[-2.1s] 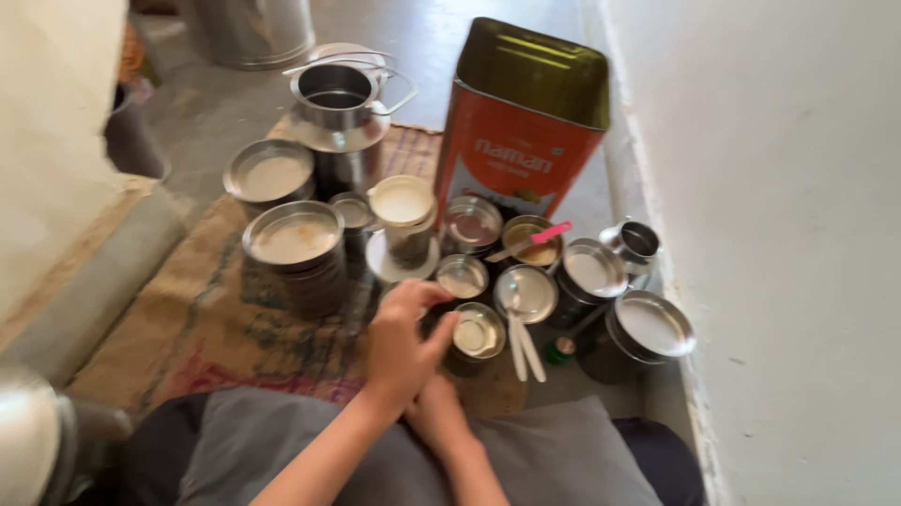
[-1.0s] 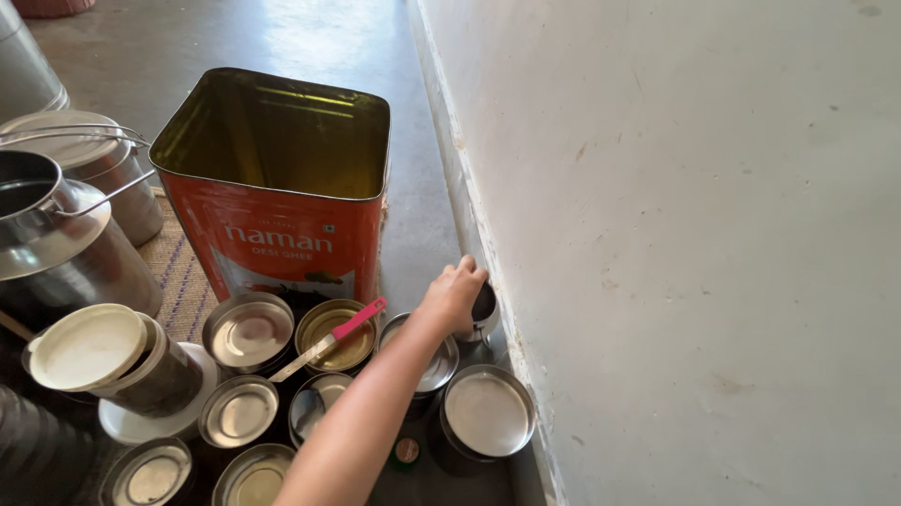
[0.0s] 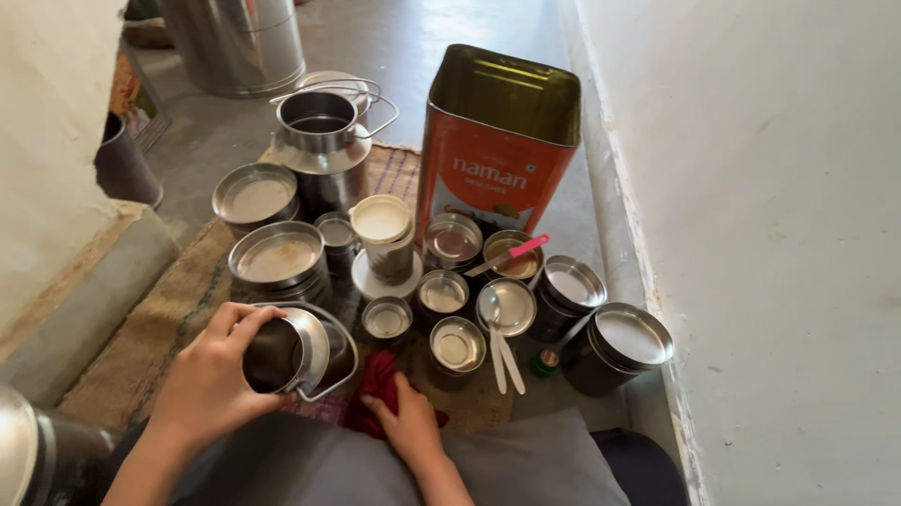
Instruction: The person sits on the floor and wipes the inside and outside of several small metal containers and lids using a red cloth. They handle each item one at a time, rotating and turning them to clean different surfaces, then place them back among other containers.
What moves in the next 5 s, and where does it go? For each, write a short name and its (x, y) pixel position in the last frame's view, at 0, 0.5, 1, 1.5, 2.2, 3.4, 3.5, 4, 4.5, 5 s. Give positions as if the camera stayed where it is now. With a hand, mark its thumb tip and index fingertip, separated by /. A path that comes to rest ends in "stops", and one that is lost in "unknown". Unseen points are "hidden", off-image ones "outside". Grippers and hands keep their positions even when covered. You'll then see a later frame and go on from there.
small steel milk can with wire handle: (291, 351) (279, 371) (282, 369) (278, 364) (261, 373) (307, 363) (310, 356) (282, 376) (254, 379) (295, 361)
red cloth: (380, 394) (362, 372) (346, 373) (343, 380) (365, 387) (359, 410) (335, 412) (330, 399) (352, 403) (358, 398)
left hand: (296, 394)/(283, 305) (298, 405)/(301, 324) (312, 415)/(309, 331) (310, 409)/(299, 330) (308, 391)/(231, 306) (310, 399)/(308, 317) (313, 406)/(312, 321) (319, 417)/(266, 310) (304, 416)/(278, 316) (316, 391)/(321, 331)
right hand: (367, 399)/(386, 383) (361, 380)/(374, 347) (327, 333)/(329, 311) (336, 367)/(331, 345) (380, 369)/(387, 348) (296, 398)/(304, 386) (298, 360)/(292, 368) (332, 426)/(323, 413) (341, 394)/(351, 372) (346, 400)/(342, 375)

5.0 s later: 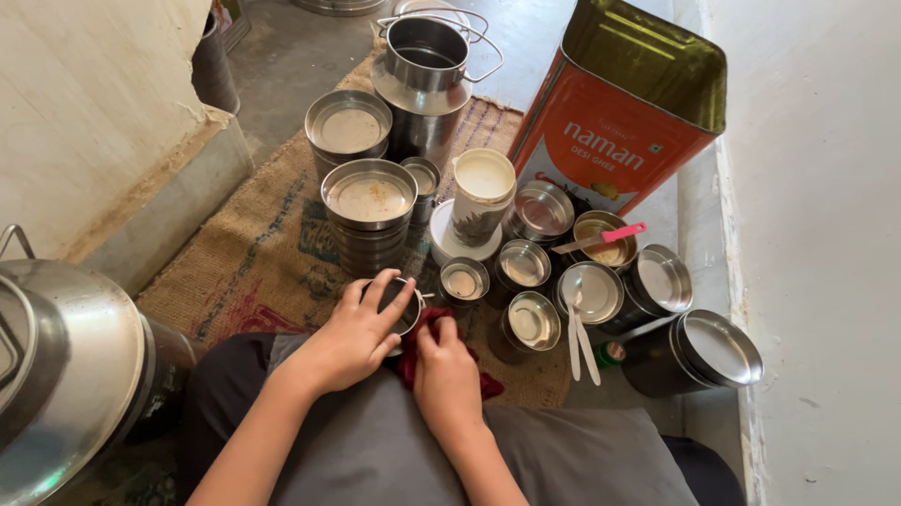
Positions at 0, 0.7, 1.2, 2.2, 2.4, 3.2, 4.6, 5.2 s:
small steel milk can with wire handle: (400, 305) (395, 301) (384, 295) (365, 303) (363, 304) (351, 304) (373, 317) (385, 337)
red cloth: (434, 351) (438, 351) (430, 355) (442, 338) (443, 341) (430, 333) (418, 334) (435, 347)
left hand: (397, 338)/(408, 281) (416, 323)/(396, 261) (399, 302)/(365, 255) (362, 318)/(358, 260) (385, 306)/(344, 244) (372, 329)/(334, 265) (394, 341)/(346, 271) (390, 388)/(395, 295)
right hand: (423, 351)/(420, 328) (423, 343)/(419, 311) (419, 358)/(414, 333) (412, 302)/(410, 290) (406, 311)/(404, 299) (425, 305)/(403, 296) (419, 319)/(407, 297) (423, 308)/(415, 296)

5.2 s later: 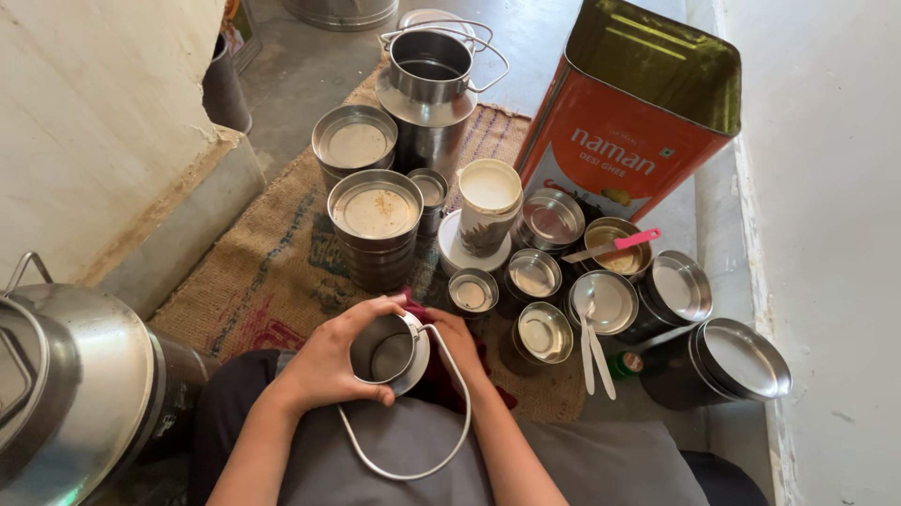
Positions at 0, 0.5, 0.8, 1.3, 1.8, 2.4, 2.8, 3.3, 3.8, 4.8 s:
small steel milk can with wire handle: (391, 351) (393, 354) (396, 338) (390, 370) (392, 336) (387, 329) (377, 337) (398, 341) (394, 347) (407, 346)
red cloth: (445, 358) (444, 372) (448, 318) (410, 344) (413, 339) (439, 353) (455, 351) (471, 343) (484, 348) (496, 349)
left hand: (397, 403)/(401, 309) (398, 407)/(404, 297) (397, 382)/(380, 271) (405, 361)/(412, 302) (383, 352)/(354, 339) (388, 372)/(389, 300) (390, 367)/(387, 299) (398, 383)/(393, 300) (393, 382)/(392, 300) (388, 381)/(408, 304)
right hand: (432, 319)/(424, 306) (401, 293)/(380, 303) (469, 280)/(453, 273) (400, 382)/(394, 357) (407, 371)/(409, 354) (374, 358)/(370, 351) (392, 330)/(394, 313) (497, 295)/(496, 283) (524, 300)/(522, 286) (547, 298)/(545, 283)

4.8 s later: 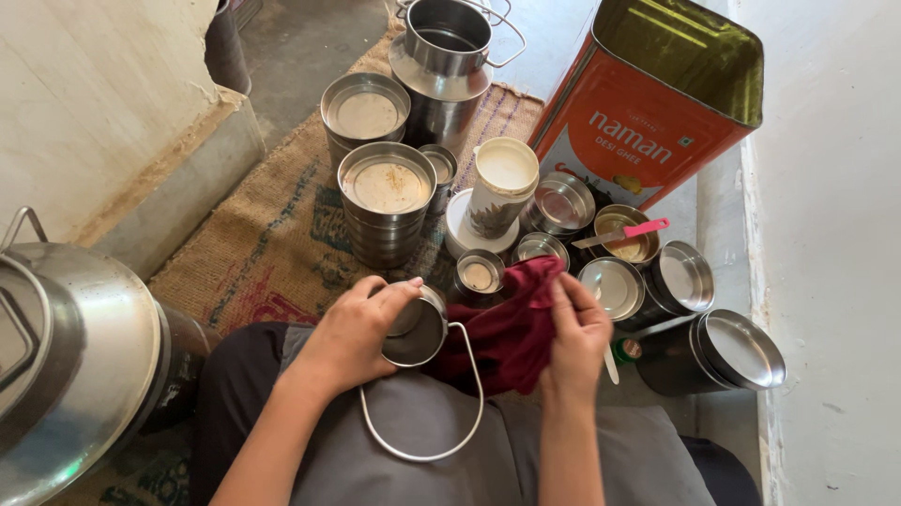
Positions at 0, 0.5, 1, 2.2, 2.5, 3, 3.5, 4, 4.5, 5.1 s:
small steel milk can with wire handle: (415, 325) (394, 350) (401, 344) (394, 298) (394, 306) (395, 305) (430, 316) (415, 304) (422, 295) (379, 270)
red cloth: (504, 330) (438, 316) (458, 310) (484, 332) (483, 322) (487, 333) (460, 344) (514, 356) (492, 382) (489, 361)
left hand: (395, 359)/(418, 282) (412, 331)/(403, 227) (411, 346)/(432, 237) (430, 364)/(480, 273) (435, 362)/(475, 264) (432, 362)/(485, 276) (430, 359)/(446, 255) (423, 339)/(404, 241) (372, 305)/(311, 216) (302, 290)/(347, 274)
right hand: (559, 282)/(557, 267) (419, 319)/(427, 287) (421, 342)/(419, 339) (460, 372)/(468, 276) (466, 369)/(466, 264) (455, 382)/(466, 288) (496, 362)/(469, 332) (567, 353)/(546, 331) (510, 365)/(498, 352) (519, 348)/(510, 326)

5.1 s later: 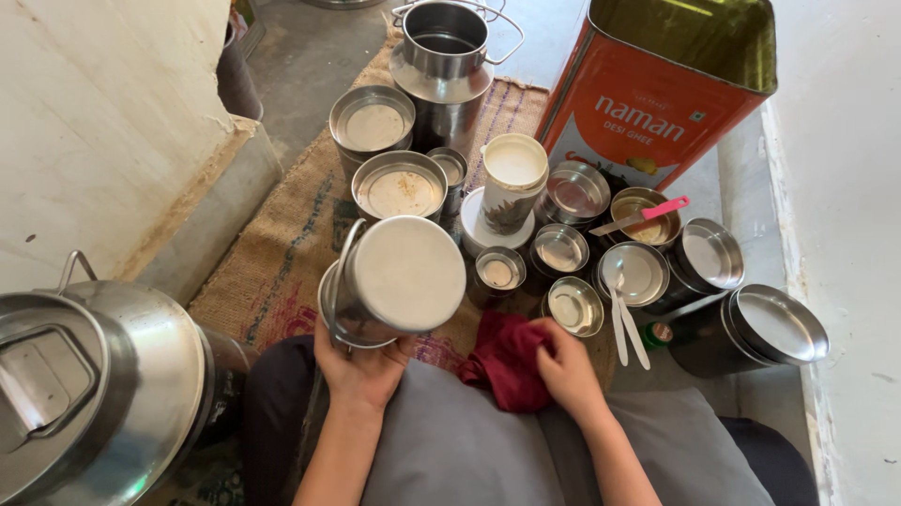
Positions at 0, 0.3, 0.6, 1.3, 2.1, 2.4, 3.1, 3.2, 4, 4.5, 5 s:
small steel milk can with wire handle: (393, 281) (395, 285) (395, 292) (400, 293) (410, 280) (416, 283) (447, 313) (475, 321) (744, 323) (736, 331) (756, 342)
red cloth: (510, 361) (495, 280) (483, 265) (497, 278) (484, 344) (484, 343) (511, 350) (511, 350) (496, 351) (485, 346) (344, 278)
left hand: (320, 308)/(363, 288) (325, 306)/(374, 286) (327, 305)/(376, 288) (337, 303)/(387, 286) (344, 315)/(324, 271) (360, 308)/(306, 267) (460, 337)/(378, 257) (490, 352)/(424, 260) (514, 350)/(495, 316) (456, 343)/(450, 326) (287, 278)/(282, 258)
right hand: (539, 346)/(528, 325) (469, 349)/(465, 302) (463, 275)/(463, 212) (471, 317)/(463, 256) (442, 346)/(425, 326) (457, 355)/(456, 340) (480, 374)/(518, 289) (475, 385)/(534, 281) (716, 335)/(844, 305) (694, 336)/(832, 327) (716, 343)/(866, 355)

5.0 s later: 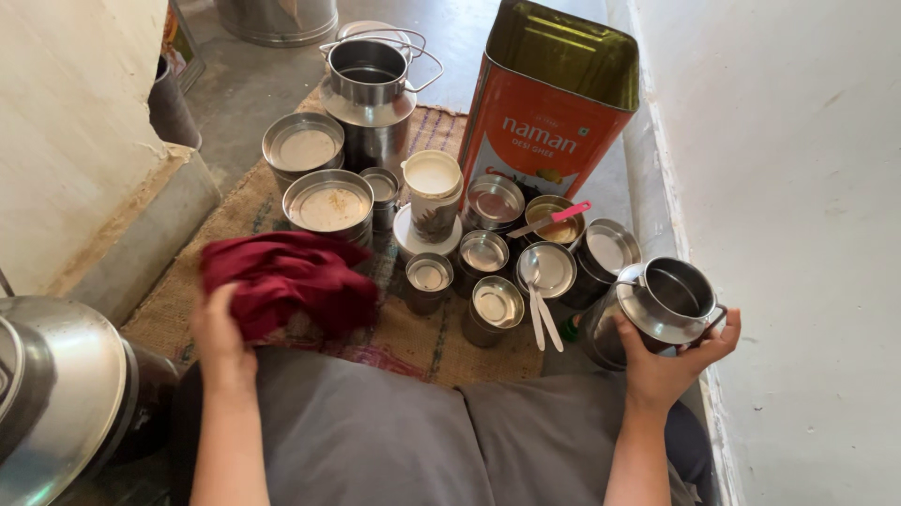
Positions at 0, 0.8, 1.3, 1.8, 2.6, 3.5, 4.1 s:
small steel milk can with wire handle: (649, 313) (649, 309) (523, 281) (389, 308) (362, 307) (270, 289) (252, 297)
red cloth: (289, 281) (218, 246) (196, 240) stops
left hand: (231, 282)/(227, 264) (202, 242)/(159, 235) (318, 286)/(268, 223) (390, 348)/(377, 269) (360, 328)/(332, 277) (289, 292)/(233, 272) (294, 301)/(196, 255)
right hand: (617, 318)/(730, 316) (611, 316)/(729, 316) (485, 325)/(551, 279) (376, 346)/(438, 276) (387, 339)/(403, 279) (381, 346)/(374, 305) (381, 346)/(374, 315)

